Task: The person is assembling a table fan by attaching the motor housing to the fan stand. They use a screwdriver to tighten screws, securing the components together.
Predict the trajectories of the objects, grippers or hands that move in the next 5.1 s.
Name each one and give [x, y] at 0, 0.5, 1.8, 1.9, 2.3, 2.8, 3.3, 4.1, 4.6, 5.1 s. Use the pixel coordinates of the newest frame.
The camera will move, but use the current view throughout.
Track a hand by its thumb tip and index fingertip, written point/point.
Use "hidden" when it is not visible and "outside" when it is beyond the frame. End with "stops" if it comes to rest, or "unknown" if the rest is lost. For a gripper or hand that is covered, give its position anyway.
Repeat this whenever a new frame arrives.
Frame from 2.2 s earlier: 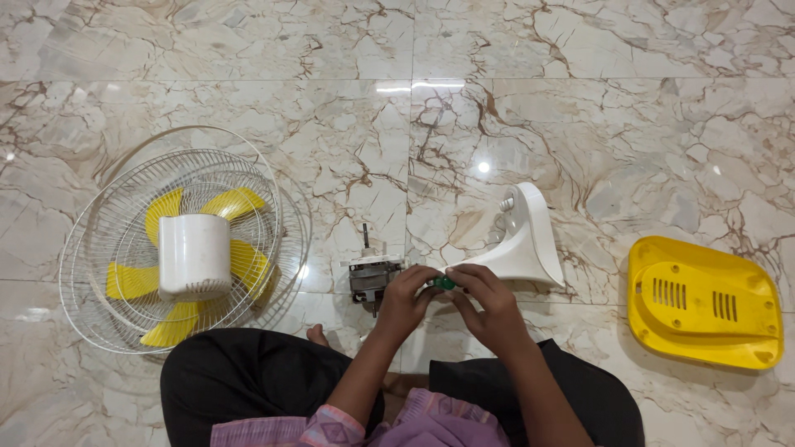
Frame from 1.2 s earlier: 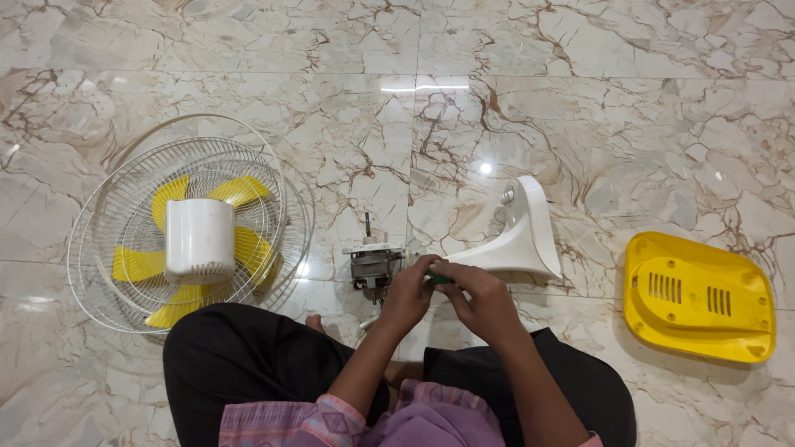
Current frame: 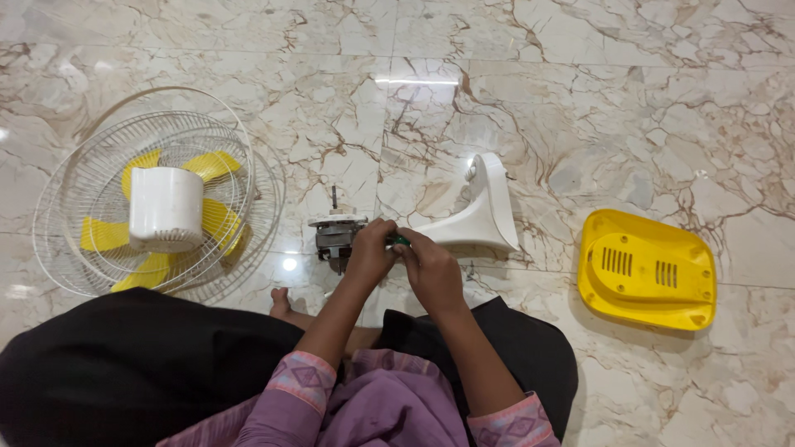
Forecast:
left hand: [400, 246]/[396, 233] [400, 246]/[395, 234] [406, 243]/[408, 226] [405, 241]/[405, 222] [402, 242]/[402, 230] [395, 247]/[396, 229] [396, 249]/[398, 239] [390, 259]/[395, 245] stops
right hand: [399, 245]/[402, 228] [391, 240]/[396, 228] [407, 230]/[423, 231] [400, 223]/[422, 233] [397, 218]/[412, 227] [390, 234]/[395, 217] [395, 238]/[391, 212] [380, 248]/[381, 221] [385, 241]/[393, 224] [391, 254]/[380, 231]

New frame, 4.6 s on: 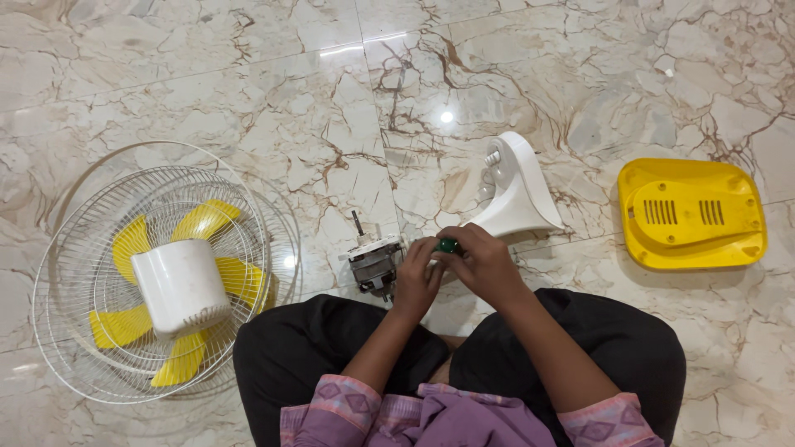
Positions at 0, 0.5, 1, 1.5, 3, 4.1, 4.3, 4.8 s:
right hand: [439, 255]/[443, 235] [453, 270]/[435, 250] [433, 269]/[434, 247] [446, 266]/[444, 245] [455, 266]/[451, 245] [438, 262]/[449, 246] [453, 266]/[441, 246] [441, 261]/[456, 246]

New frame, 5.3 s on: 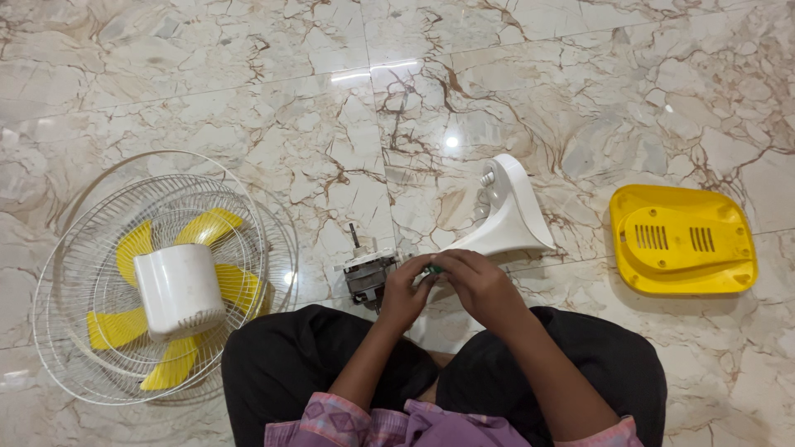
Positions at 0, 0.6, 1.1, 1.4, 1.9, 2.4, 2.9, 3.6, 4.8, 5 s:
green-handled screwdriver: [434, 268] [435, 270] [449, 263] [455, 259] [449, 254] [443, 248] [436, 257] [434, 265] [444, 265] [441, 265]
left hand: [437, 276]/[435, 254] [435, 275]/[436, 255] [437, 280]/[426, 248] [402, 311]/[361, 261] [400, 306]/[363, 249] [397, 300]/[371, 240] [447, 304]/[428, 278] [428, 275]/[434, 271] stops
right hand: [447, 278]/[438, 256] [442, 280]/[435, 258] [444, 269]/[452, 252] [446, 258]/[471, 262] [461, 262]/[456, 241] [442, 240]/[458, 236] [434, 238]/[453, 248] [444, 274]/[435, 254] [445, 273]/[449, 251] [452, 276]/[447, 259]

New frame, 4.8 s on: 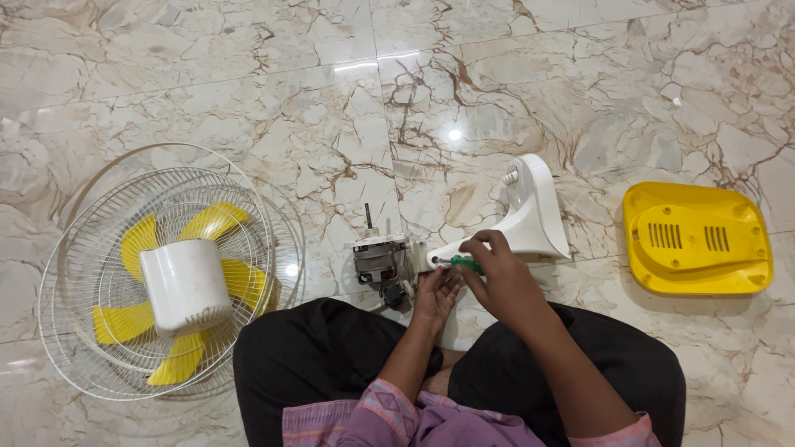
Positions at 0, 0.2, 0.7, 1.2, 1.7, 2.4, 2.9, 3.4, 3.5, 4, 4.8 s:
green-handled screwdriver: [461, 262] [457, 262] [465, 264] [453, 260] [463, 258] [457, 252] [460, 244] [459, 248] [459, 248] [458, 250] [466, 249]
left hand: [438, 269]/[439, 263] [438, 268]/[440, 264] [440, 269]/[438, 261] [439, 269]/[438, 263] [441, 270]/[438, 261] [442, 269]/[438, 261] [442, 271]/[437, 259] [443, 272]/[436, 259] [444, 273]/[435, 258] [445, 274]/[437, 260] [467, 285]/[447, 272]
right hand: [462, 270]/[465, 247] [468, 273]/[464, 255] [453, 254]/[482, 264] [468, 272]/[456, 251] [453, 247]/[478, 257] [461, 257]/[459, 237] [449, 227]/[474, 238] [470, 253]/[460, 233] [468, 252]/[463, 233] [443, 238]/[469, 242] [449, 244]/[475, 247]

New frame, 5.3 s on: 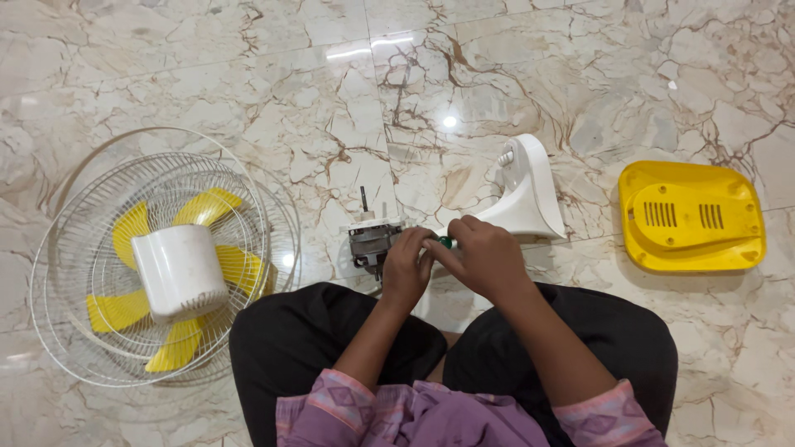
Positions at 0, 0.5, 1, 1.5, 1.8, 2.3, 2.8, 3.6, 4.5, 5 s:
right hand: [430, 247]/[453, 240] [438, 245]/[450, 236] [446, 243]/[438, 225] [447, 244]/[446, 225] [451, 239]/[446, 221] [445, 254]/[435, 231] [437, 255]/[438, 232] [435, 249]/[439, 227] [439, 244]/[441, 228] [441, 244]/[444, 228]

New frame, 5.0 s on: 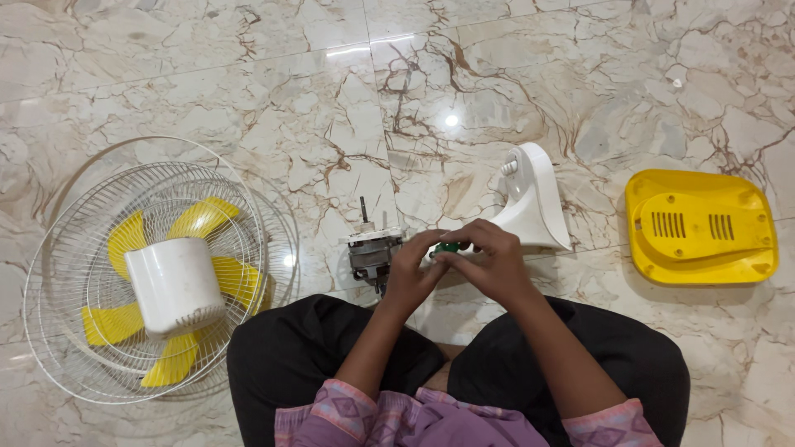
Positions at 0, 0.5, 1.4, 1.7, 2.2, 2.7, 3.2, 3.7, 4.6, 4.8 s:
green-handled screwdriver: [447, 247] [442, 249] [459, 245] [460, 246] [462, 244] [453, 250] [465, 247] [457, 254] [467, 249] [466, 246]
left hand: [447, 259]/[441, 236] [439, 257]/[444, 239] [450, 257]/[448, 233] [449, 257]/[449, 237] [455, 257]/[451, 231] [450, 258]/[456, 237] [448, 273]/[443, 265] [447, 271]/[440, 260] stops
right hand: [444, 256]/[447, 239] [453, 258]/[447, 235] [454, 253]/[455, 232] [445, 257]/[455, 235] [457, 251]/[464, 235] [459, 261]/[457, 241] [451, 240]/[472, 237] [467, 262]/[465, 243] [467, 254]/[484, 241] [466, 250]/[478, 236]

